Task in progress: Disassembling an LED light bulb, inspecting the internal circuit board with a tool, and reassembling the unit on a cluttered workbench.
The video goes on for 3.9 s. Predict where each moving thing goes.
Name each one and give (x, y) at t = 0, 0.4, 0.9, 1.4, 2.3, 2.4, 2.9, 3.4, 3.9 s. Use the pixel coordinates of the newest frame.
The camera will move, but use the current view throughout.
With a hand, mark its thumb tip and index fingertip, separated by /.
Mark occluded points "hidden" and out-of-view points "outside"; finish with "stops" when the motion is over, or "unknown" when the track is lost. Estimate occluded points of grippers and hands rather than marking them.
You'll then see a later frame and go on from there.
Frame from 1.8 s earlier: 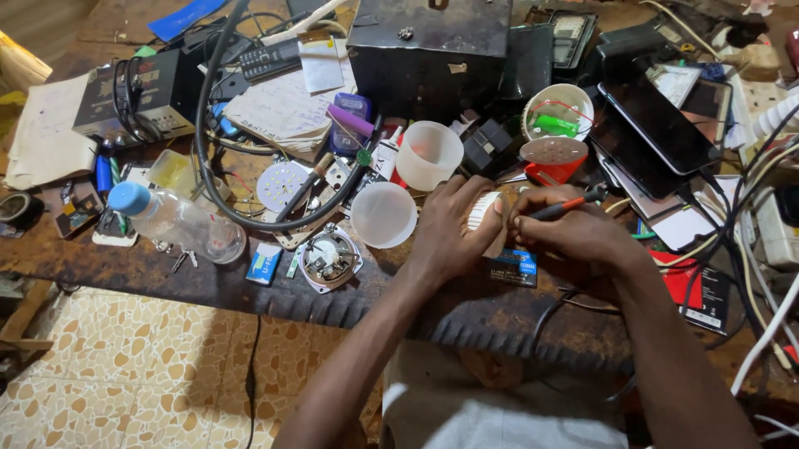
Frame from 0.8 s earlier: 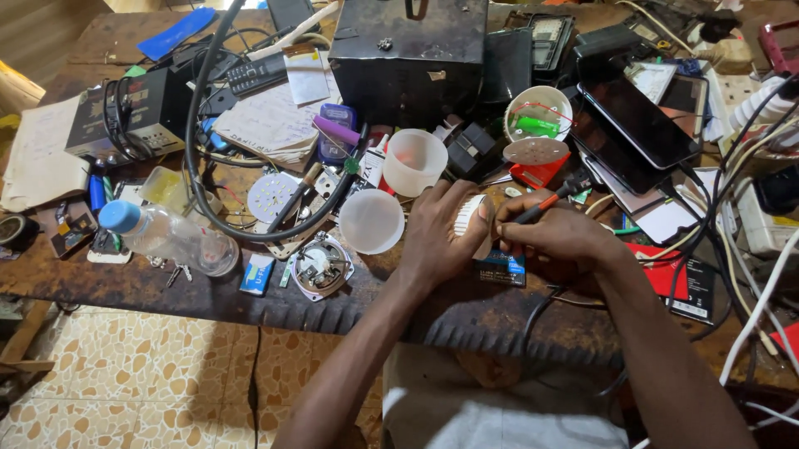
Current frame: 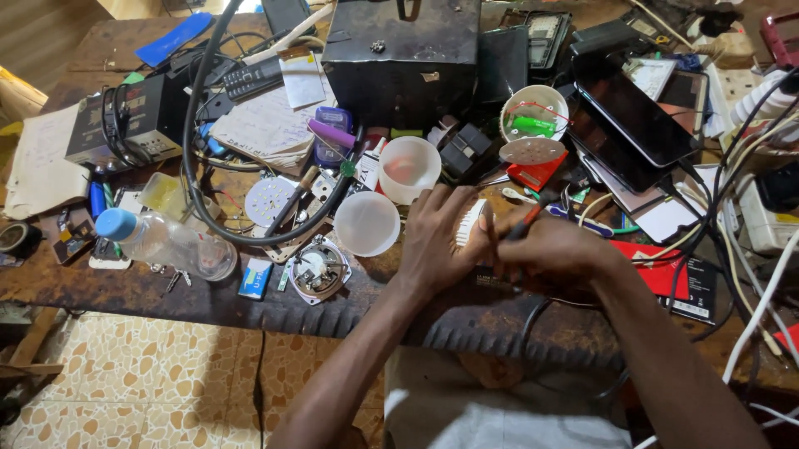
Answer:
red and black screwdriver: (523, 223) (527, 212) (528, 219) (525, 226) (590, 190) (595, 193) (584, 187) (520, 180) (517, 193)
left hand: (485, 224)/(478, 192) (491, 226)/(484, 194) (494, 228)/(485, 195) (491, 228)/(485, 196) (439, 200)/(479, 187) (437, 196)/(479, 188) (452, 201)/(478, 193) (463, 201)/(471, 197) (445, 196)/(466, 194)
right hand: (484, 257)/(485, 262) (489, 235)/(495, 237) (491, 249)/(496, 253) (495, 253)/(492, 262) (535, 189)/(510, 185) (544, 179)/(513, 180) (560, 156)/(525, 168) (499, 206)/(508, 225) (488, 209)/(491, 224)

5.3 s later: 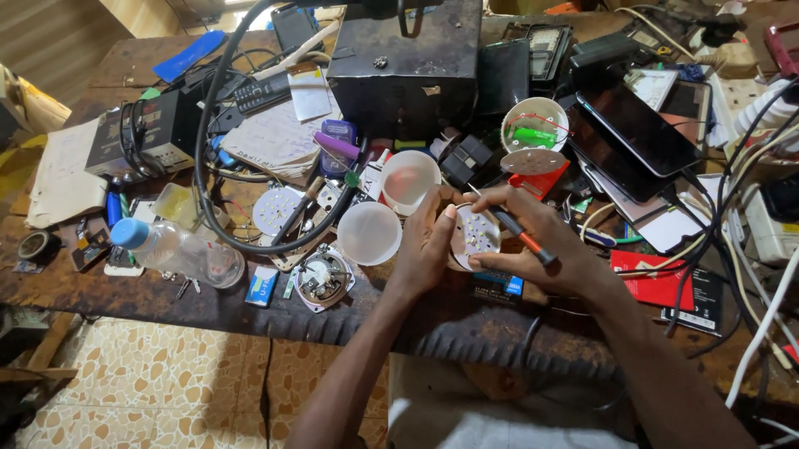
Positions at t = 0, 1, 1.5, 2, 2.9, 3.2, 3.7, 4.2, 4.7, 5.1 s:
red and black screwdriver: (519, 233) (518, 220) hidden hidden (516, 262) stops
black smartphone with charging cable: (638, 128) (638, 128) (630, 128) (619, 121) (674, 107) (669, 95) (665, 100) (657, 101) (646, 112) (646, 113)
left hand: (452, 204)/(468, 197) (443, 212)/(475, 192) (459, 219)/(479, 207) (454, 220)/(482, 202) (464, 215)/(483, 208) (463, 216)/(488, 203) stops
right hand: (472, 255)/(474, 203) (497, 229)/(516, 243) (622, 136)/(656, 131) (595, 147)/(657, 106) (697, 96)/(671, 96) (719, 89)/(649, 84) (723, 89)/(644, 84) (711, 87)/(635, 84) (674, 114)/(643, 97) (654, 118)/(644, 94)

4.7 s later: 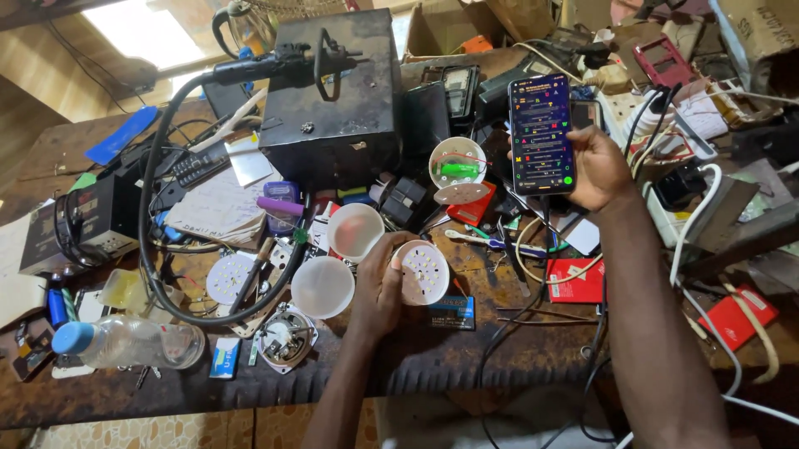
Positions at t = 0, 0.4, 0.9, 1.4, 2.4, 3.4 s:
black smartphone with charging cable: (542, 135) (541, 136) (538, 137) (536, 142) (537, 143) (549, 159)
right hand: (564, 133)/(538, 122) (549, 139)/(537, 120) (567, 133)/(537, 120) (546, 138)/(531, 130) (557, 142)/(536, 124) (565, 123)/(533, 132)

